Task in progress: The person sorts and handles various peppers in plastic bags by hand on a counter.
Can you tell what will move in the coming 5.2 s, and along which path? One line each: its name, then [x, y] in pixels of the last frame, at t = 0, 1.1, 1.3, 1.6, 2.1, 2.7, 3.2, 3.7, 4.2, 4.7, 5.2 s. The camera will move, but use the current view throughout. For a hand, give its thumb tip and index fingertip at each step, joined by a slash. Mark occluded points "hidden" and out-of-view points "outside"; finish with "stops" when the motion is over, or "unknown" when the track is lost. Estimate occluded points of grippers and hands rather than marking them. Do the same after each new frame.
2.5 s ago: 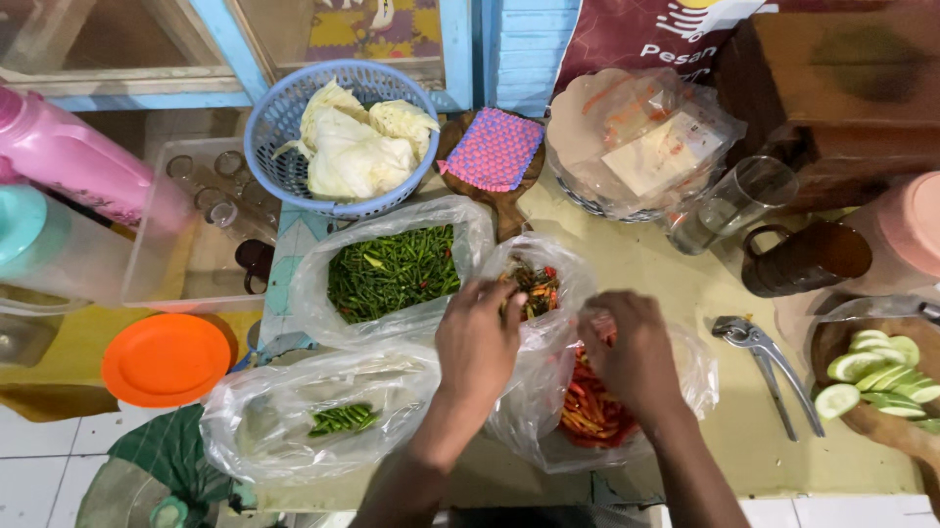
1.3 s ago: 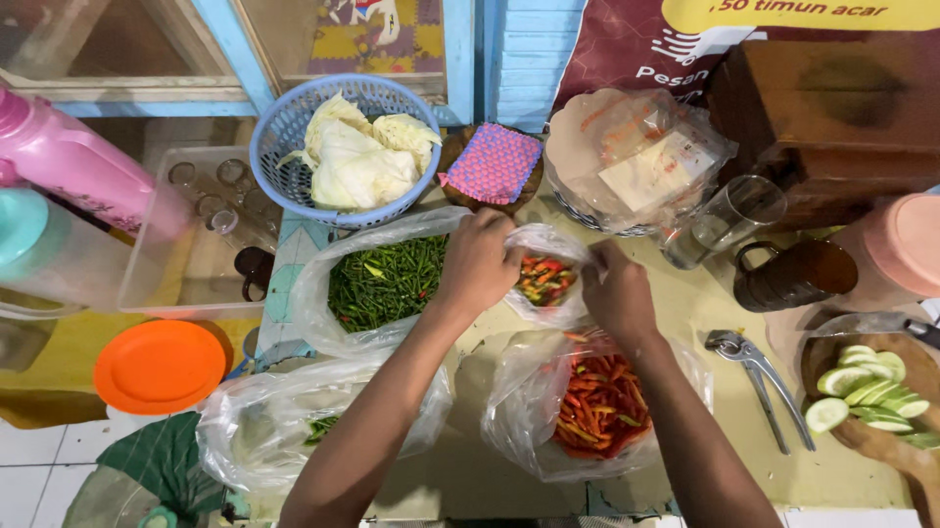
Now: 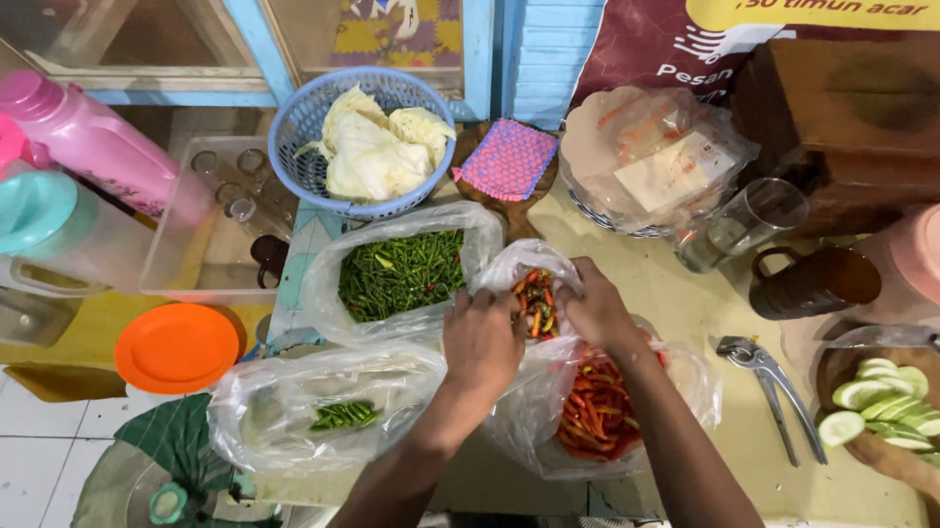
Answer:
orange chili pepper: hidden [535, 346] [534, 350] [531, 357] [578, 375] hidden hidden hidden hidden hidden hidden
left hand: [524, 319]/[515, 309] [524, 355]/[523, 337] [522, 356]/[518, 348] [515, 364]/[516, 354] [505, 355]/[504, 347] [532, 330]/[518, 325] [532, 334]/[522, 325] [529, 356]/[533, 346] [528, 365]/[527, 352] [524, 366]/[521, 360] [526, 369]/[523, 362]
right hand: [560, 287]/[562, 274] [541, 361]/[539, 335] [541, 365]/[538, 341] [537, 370]/[534, 349] [581, 387]/[580, 372] [625, 393]/[633, 378] [612, 391]/[616, 373] [557, 374]/[565, 339] [543, 377]/[543, 349] [541, 375]/[539, 351] [546, 378]/[544, 361]

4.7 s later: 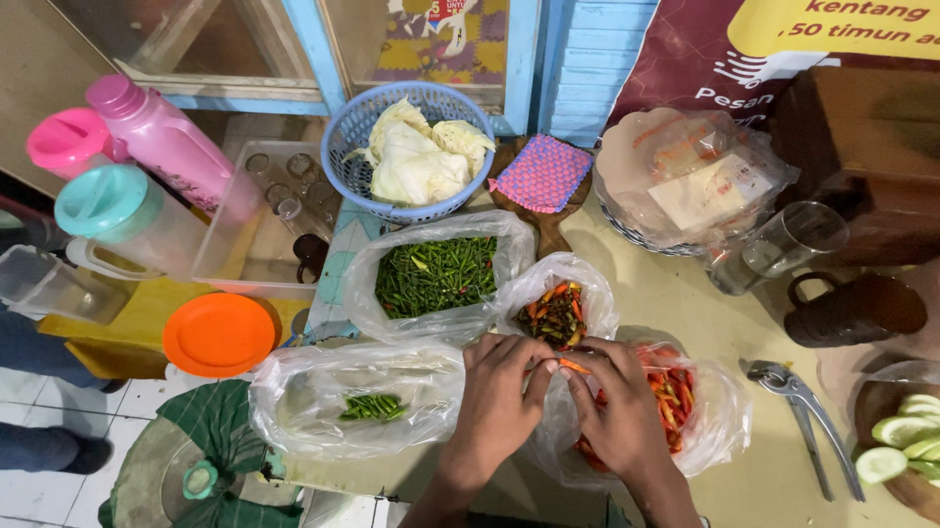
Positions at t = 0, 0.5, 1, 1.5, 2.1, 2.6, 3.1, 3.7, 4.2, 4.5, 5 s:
yellow-orange chili pepper: hidden hidden hidden hidden hidden hidden [585, 360] [577, 368] [572, 368] [568, 370] [582, 375]
left hand: [551, 367]/[548, 361] [553, 370]/[549, 364] [556, 377]/[564, 379] [524, 332]/[522, 324] [540, 305]/[534, 296] [536, 304]/[532, 300] [563, 364]/[564, 359] [561, 369]/[564, 359] [555, 374]/[557, 362] [550, 371]/[550, 362] [526, 337]/[531, 332]
right hand: [567, 377]/[566, 354] [571, 381]/[570, 364] [575, 389]/[568, 387] [621, 394]/[621, 385] [642, 404]/[649, 374] [622, 394]/[630, 369] [587, 375]/[589, 347] [575, 381]/[578, 360] [575, 383]/[574, 363] [574, 382]/[570, 366] [585, 388]/[586, 377]

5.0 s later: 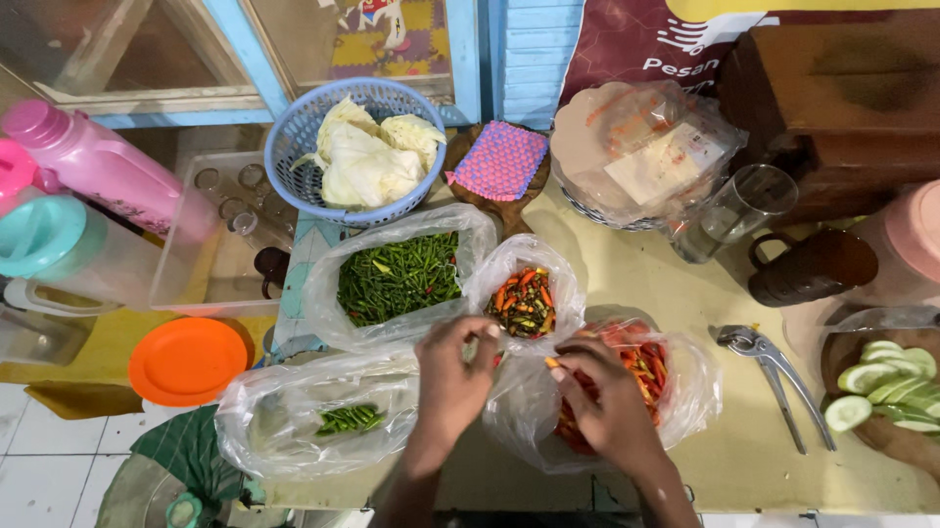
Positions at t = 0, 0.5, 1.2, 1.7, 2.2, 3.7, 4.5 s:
plump orange chili pepper: hidden hidden hidden [509, 305] [540, 329] [538, 360] hidden
left hand: [494, 331]/[498, 324] [505, 301]/[509, 283] [501, 308]/[496, 303] [495, 322]/[488, 316] [537, 348]/[533, 337] [508, 350]/[524, 347] [502, 358]/[494, 345]
right hand: [557, 375]/[558, 364] [608, 379]/[618, 352] [589, 381]/[598, 353] [550, 363]/[551, 338] [548, 338]/[548, 326] [538, 375]/[539, 357] [606, 379]/[615, 364]

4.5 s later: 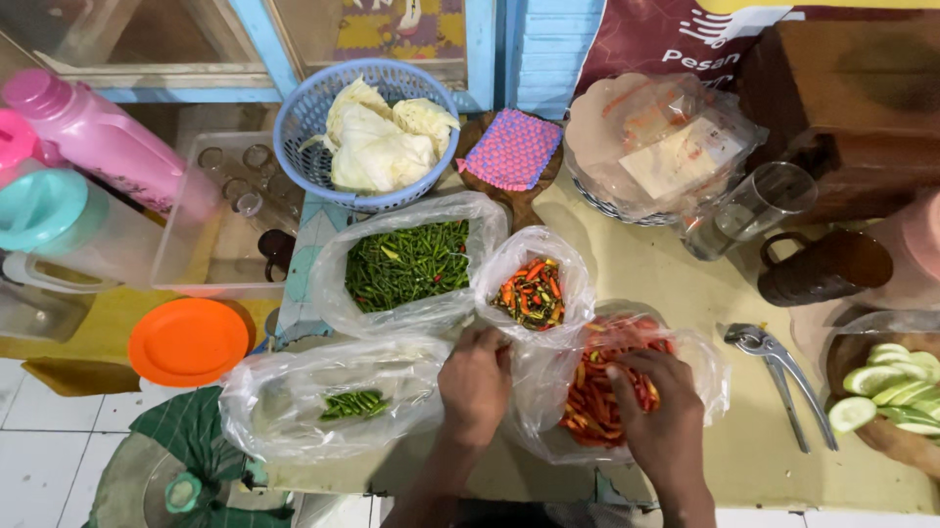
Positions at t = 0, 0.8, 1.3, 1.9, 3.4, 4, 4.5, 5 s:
left hand: [506, 350]/[499, 337] [544, 369]/[542, 358] [546, 371]/[546, 363] [526, 299]/[532, 277] [527, 314]/[518, 313] [517, 285]/[512, 271] [517, 278]/[519, 276] [504, 301]/[525, 277]
right hand: [613, 374]/[621, 359] [555, 389]/[567, 352] [560, 385]/[561, 362] [620, 389]/[626, 368] [623, 395]/[627, 364] [622, 395]/[623, 364] [621, 392]/[626, 366] [605, 389]/[605, 363]

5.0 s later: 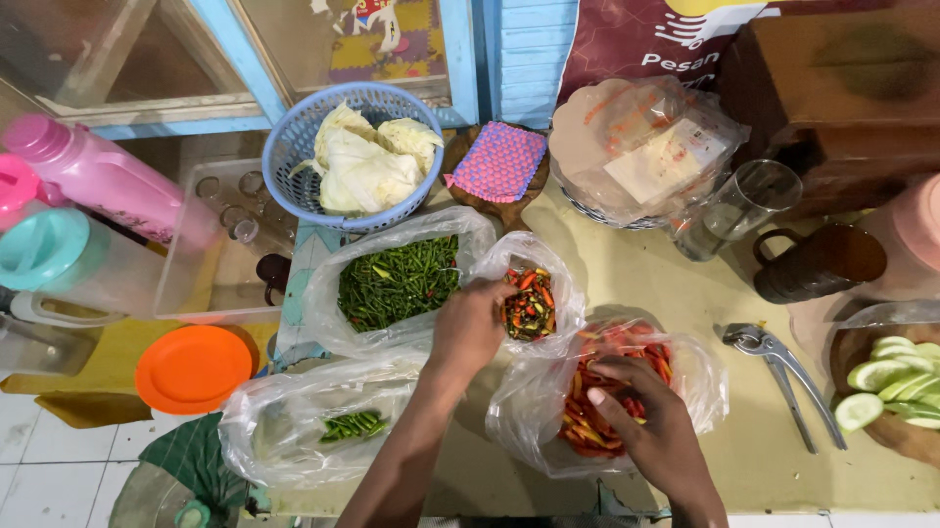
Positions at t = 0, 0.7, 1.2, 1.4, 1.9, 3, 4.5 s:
orange-red chili pepper: hidden [528, 323] [562, 353] [565, 350] [553, 365] hidden hidden
left hand: [493, 313]/[512, 288] [521, 323]/[517, 310] [548, 358]/[545, 343] [542, 355]/[537, 345] [534, 363]/[534, 357] [505, 307]/[505, 293] [535, 351]/[540, 343]
right hand: [594, 398]/[594, 371] [565, 396]/[570, 371] [565, 367]/[572, 350] [570, 364]/[577, 345] [556, 378]/[559, 357] [632, 383]/[653, 358] [563, 376]/[572, 350]

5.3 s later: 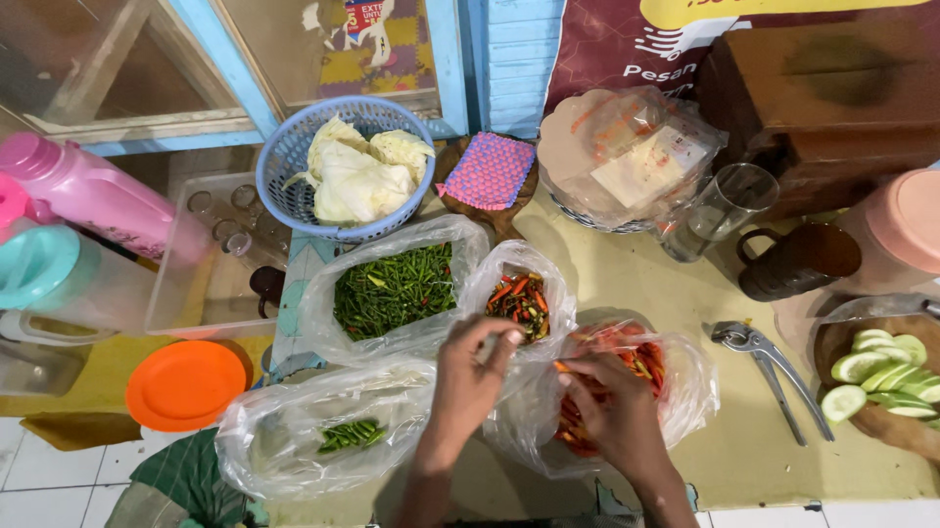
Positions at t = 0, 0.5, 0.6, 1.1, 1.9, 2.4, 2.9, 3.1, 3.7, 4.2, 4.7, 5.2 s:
orange chili pepper: hidden hidden hidden hidden [550, 342] [552, 342] [534, 349] [529, 355] hidden hidden hidden hidden
left hand: [517, 338]/[520, 330] [509, 319]/[504, 310] [511, 317]/[506, 302] [508, 312]/[500, 305] [526, 342]/[523, 341] [517, 345]/[508, 324] [519, 355]/[516, 346] [514, 361]/[513, 353] [476, 325]/[473, 319] [501, 281]/[506, 276] [501, 291]/[500, 281] [522, 334]/[521, 327]
right hand: [564, 381]/[568, 363] [616, 377]/[627, 360] [613, 377]/[629, 355] [605, 377]/[614, 359] [560, 350]/[561, 343] [551, 355]/[557, 341] [535, 362]/[540, 346] [532, 368]/[533, 354] [599, 382]/[604, 364] [605, 394]/[623, 361] [597, 396]/[613, 362] [547, 382]/[558, 342]

